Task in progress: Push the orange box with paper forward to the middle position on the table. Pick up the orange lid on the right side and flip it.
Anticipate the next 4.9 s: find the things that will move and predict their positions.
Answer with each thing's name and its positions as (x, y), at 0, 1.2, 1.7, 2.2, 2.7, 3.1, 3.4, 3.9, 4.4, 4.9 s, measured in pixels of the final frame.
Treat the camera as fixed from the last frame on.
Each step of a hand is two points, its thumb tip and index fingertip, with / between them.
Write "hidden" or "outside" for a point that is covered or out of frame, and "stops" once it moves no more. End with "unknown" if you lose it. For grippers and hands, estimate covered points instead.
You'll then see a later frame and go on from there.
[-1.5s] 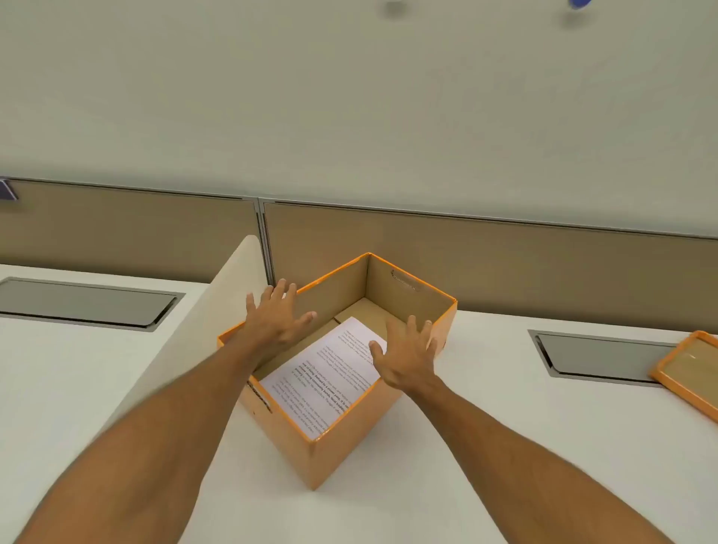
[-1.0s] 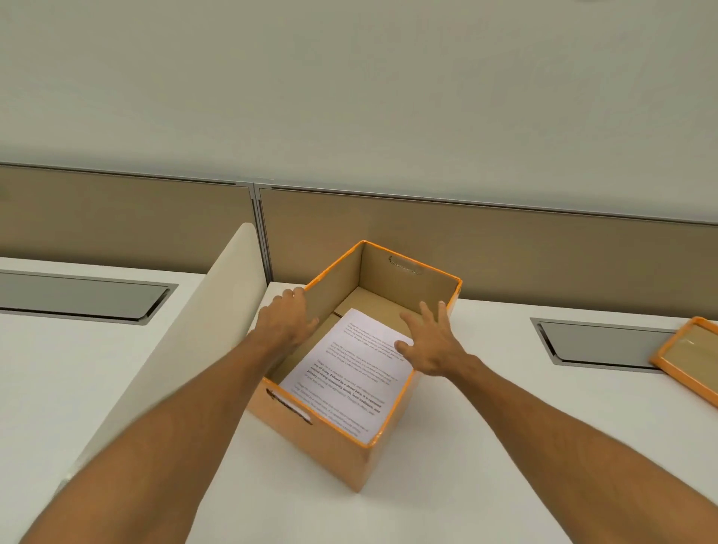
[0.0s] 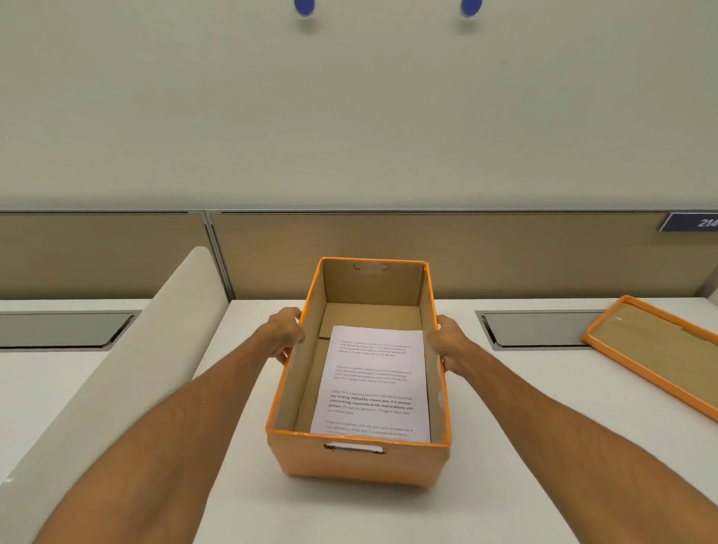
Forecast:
orange cardboard box: (363, 370) (540, 438) (521, 410) stops
orange box lid: (662, 350) (662, 350) (662, 350) (662, 350) (662, 350) (662, 350) (650, 381) (642, 392) (640, 388) (610, 320)
left hand: (303, 341)/(305, 320) (490, 410)/(476, 403) (517, 391)/(482, 358) (676, 364)/(618, 325) outside/(695, 353) (716, 391)/(655, 362) (689, 388)/(642, 358) (645, 377)/(613, 345) (642, 355)/(628, 333) (627, 294)/(612, 267)
right hand: (431, 335)/(427, 330) (619, 408)/(614, 389) (638, 376)/(644, 366) outside outside outside outside outside outside outside

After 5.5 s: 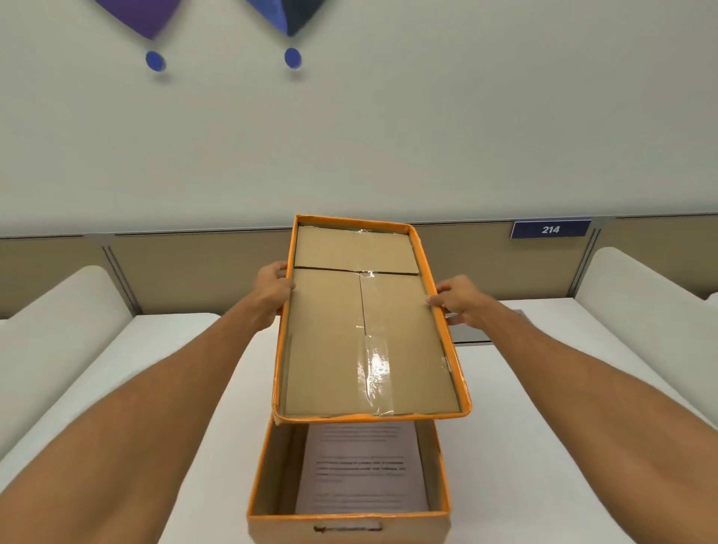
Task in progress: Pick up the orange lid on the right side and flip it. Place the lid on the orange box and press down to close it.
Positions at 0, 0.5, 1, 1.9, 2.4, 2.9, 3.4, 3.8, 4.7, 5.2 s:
orange box lid: (366, 320) (323, 338) (314, 302) (325, 299) (335, 339) (347, 366) (355, 381) (354, 398) (348, 408) (353, 405)
left hand: (289, 283)/(293, 267) (243, 285)/(245, 272) (298, 223)/(270, 214) (241, 280)/(259, 298) (259, 315)/(271, 318) (273, 339)/(285, 342) (282, 353)/(283, 356) (278, 366)/(284, 369) (280, 393)/(274, 385) (312, 366)/(291, 343)
right hand: (428, 300)/(427, 298) (380, 312)/(393, 309) (282, 207)/(286, 228) (365, 222)/(367, 225) (376, 303)/(392, 298) (382, 340)/(398, 335) (390, 355)/(409, 350) (393, 370)/(411, 362) (385, 403)/(405, 383) (377, 361)/(399, 349)

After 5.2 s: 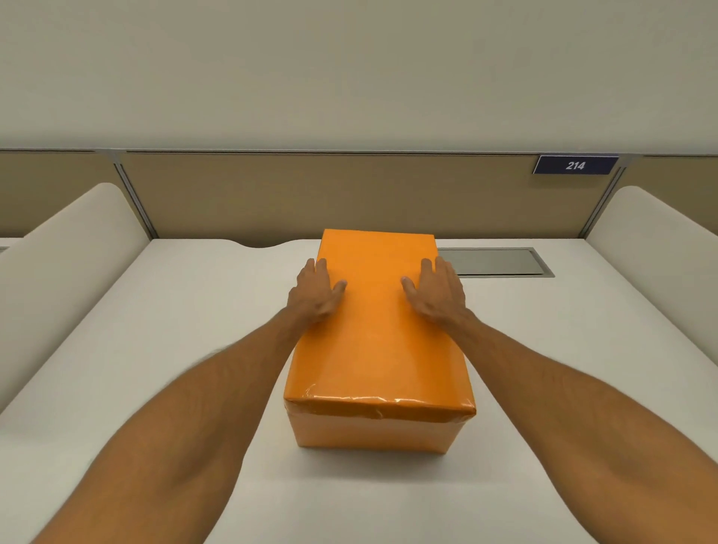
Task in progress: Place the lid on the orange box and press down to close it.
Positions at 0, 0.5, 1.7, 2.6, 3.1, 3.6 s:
orange cardboard box: (374, 434) (374, 434) (377, 430) (245, 378) (152, 344) (121, 329)
orange box lid: (379, 316) (381, 321) (379, 317) (248, 279) (176, 261) (154, 254)
left hand: (343, 280)/(320, 260) (360, 261)/(339, 249) (316, 264)/(308, 292) (202, 260)/(182, 266) (130, 237)/(119, 237) (110, 228)/(97, 226)
right hand: (405, 277)/(424, 268) (389, 264)/(413, 252) (419, 278)/(443, 292) (275, 253)/(301, 250) (198, 237)/(230, 239) (175, 232)/(210, 234)

